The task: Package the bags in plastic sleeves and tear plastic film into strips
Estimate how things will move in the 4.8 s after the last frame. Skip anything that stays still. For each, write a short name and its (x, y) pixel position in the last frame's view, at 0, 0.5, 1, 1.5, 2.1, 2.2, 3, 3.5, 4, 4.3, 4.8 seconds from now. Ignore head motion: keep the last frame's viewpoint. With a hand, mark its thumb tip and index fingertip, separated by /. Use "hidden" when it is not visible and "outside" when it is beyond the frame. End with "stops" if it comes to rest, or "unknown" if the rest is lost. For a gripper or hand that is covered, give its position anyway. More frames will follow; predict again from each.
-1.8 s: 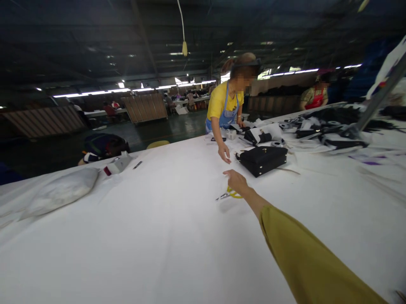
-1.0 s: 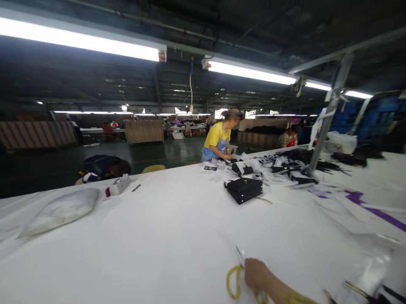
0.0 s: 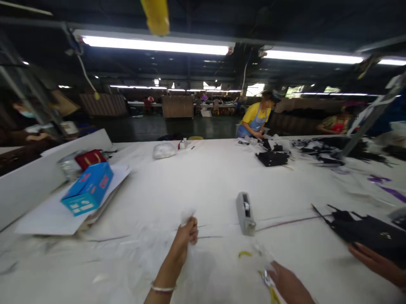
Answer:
yellow-handled scissors: (265, 275) (261, 301) stops
bundle of translucent plastic film strips: (192, 249) (154, 300) outside outside outside outside outside outside outside outside outside
left hand: (196, 216)/(193, 226) (165, 234)/(168, 249) (148, 242)/(156, 257) (180, 265)/(182, 291) (198, 286)/(201, 282) (196, 286)/(203, 278) (170, 249)/(170, 269) (170, 283)/outside (166, 251)/(198, 297) (143, 258)/(195, 303) (182, 219)/(179, 244)
right hand: (275, 256)/(274, 261) (179, 217)/(174, 245) (192, 253)/(195, 259) outside/(205, 258) outside outside/(194, 303) outside (157, 273)/(154, 278) (167, 269)/(174, 222) (168, 269)/(171, 231) (164, 258)/(185, 182)

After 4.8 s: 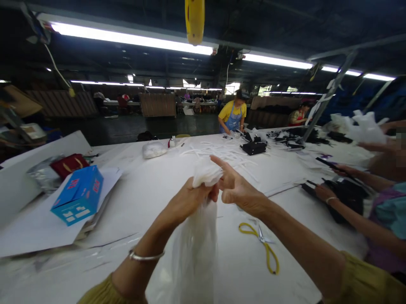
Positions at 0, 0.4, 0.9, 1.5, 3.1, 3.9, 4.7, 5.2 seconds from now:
bundle of translucent plastic film strips: (198, 241) (218, 214) (95, 254) outside hidden (186, 261) (181, 208) (184, 185)
left hand: (216, 180)/(216, 197) (235, 116)/(230, 132) (2, 9)/(41, 66) (57, 28)/(79, 65) unknown
right hand: (217, 197)/(207, 159) (197, 191)/(190, 180) (232, 206)/(220, 189) (226, 186)/(209, 171) unknown

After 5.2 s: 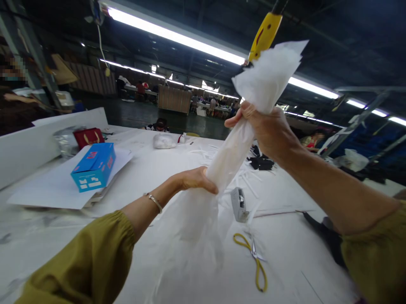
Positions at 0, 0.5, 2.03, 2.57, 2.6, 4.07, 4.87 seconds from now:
bundle of translucent plastic film strips: (213, 182) (219, 179) (247, 158) (255, 162) (256, 163) (253, 196) (256, 198)
left hand: (219, 194)/(224, 185) (230, 191)/(233, 186) (244, 204)/(252, 190) (221, 286)/(233, 276) (228, 265)/(240, 252) (273, 166)/(280, 160) (267, 210)/(267, 205)
right hand: (237, 108)/(234, 122) (238, 86)/(239, 100) (279, 72)/(277, 85) (291, 88)/(289, 99) (288, 89)/(285, 101) (248, 135)/(246, 144) (279, 137)/(281, 147)

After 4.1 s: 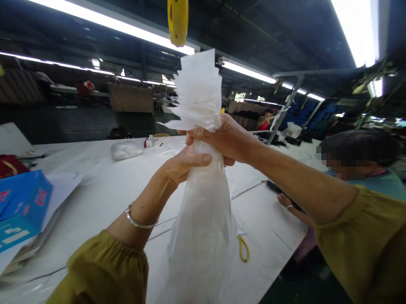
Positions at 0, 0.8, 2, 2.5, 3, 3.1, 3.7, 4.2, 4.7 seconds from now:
bundle of translucent plastic film strips: (203, 198) (219, 191) (231, 173) (230, 167) (239, 190) (238, 192) (241, 197) (238, 199) (246, 200)
left hand: (214, 161)/(226, 151) (231, 199)/(231, 193) (206, 197)/(204, 189) (219, 202)/(215, 199) (198, 204)/(199, 213) (200, 206)/(199, 216) (195, 220)/(189, 228) (186, 216)/(182, 227) unknown
right hand: (188, 132)/(190, 142) (228, 126)/(231, 136) (232, 119)/(233, 127) (234, 114)/(234, 122) (258, 127)/(260, 133) (260, 131)/(261, 135) (270, 136)/(270, 140) (274, 133)/(274, 137) (283, 126)/(285, 130)

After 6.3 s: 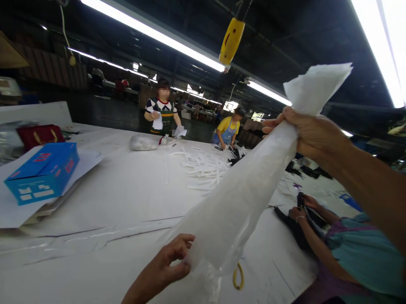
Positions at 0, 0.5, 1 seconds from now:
bundle of translucent plastic film strips: (241, 190) (252, 189) (240, 211)
left hand: (189, 269)/(187, 267) (210, 245)/(205, 222) (188, 257)/(168, 242)
right hand: (281, 113)/(280, 118) (285, 108)/(287, 113) (261, 131)/(261, 139)

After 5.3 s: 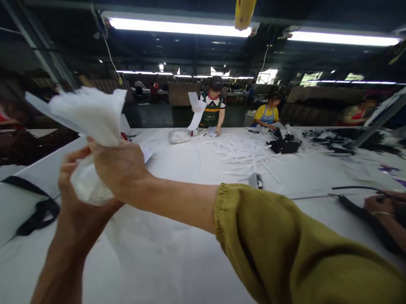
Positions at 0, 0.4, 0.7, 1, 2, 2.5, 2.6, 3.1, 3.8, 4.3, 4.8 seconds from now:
bundle of translucent plastic film strips: (101, 186) (157, 164) (190, 224) (202, 227) (200, 231) (204, 233) (202, 233) (200, 226) (200, 231) (199, 234) (195, 226)
left hand: (132, 188)/(87, 154) (154, 178)/(148, 151) (175, 221)/(182, 207) (173, 223)/(175, 211) (161, 202)/(157, 203) (195, 239)/(202, 215) (176, 235)/(184, 218) (159, 202)/(163, 197) (136, 209)/(133, 211) (175, 265)/(181, 259) (149, 212)/(151, 205)
right hand: (84, 142)/(78, 154) (179, 141)/(175, 146) (228, 199)/(225, 201) (242, 215)/(239, 217) (253, 217)/(249, 215) (252, 217)/(250, 216) stops

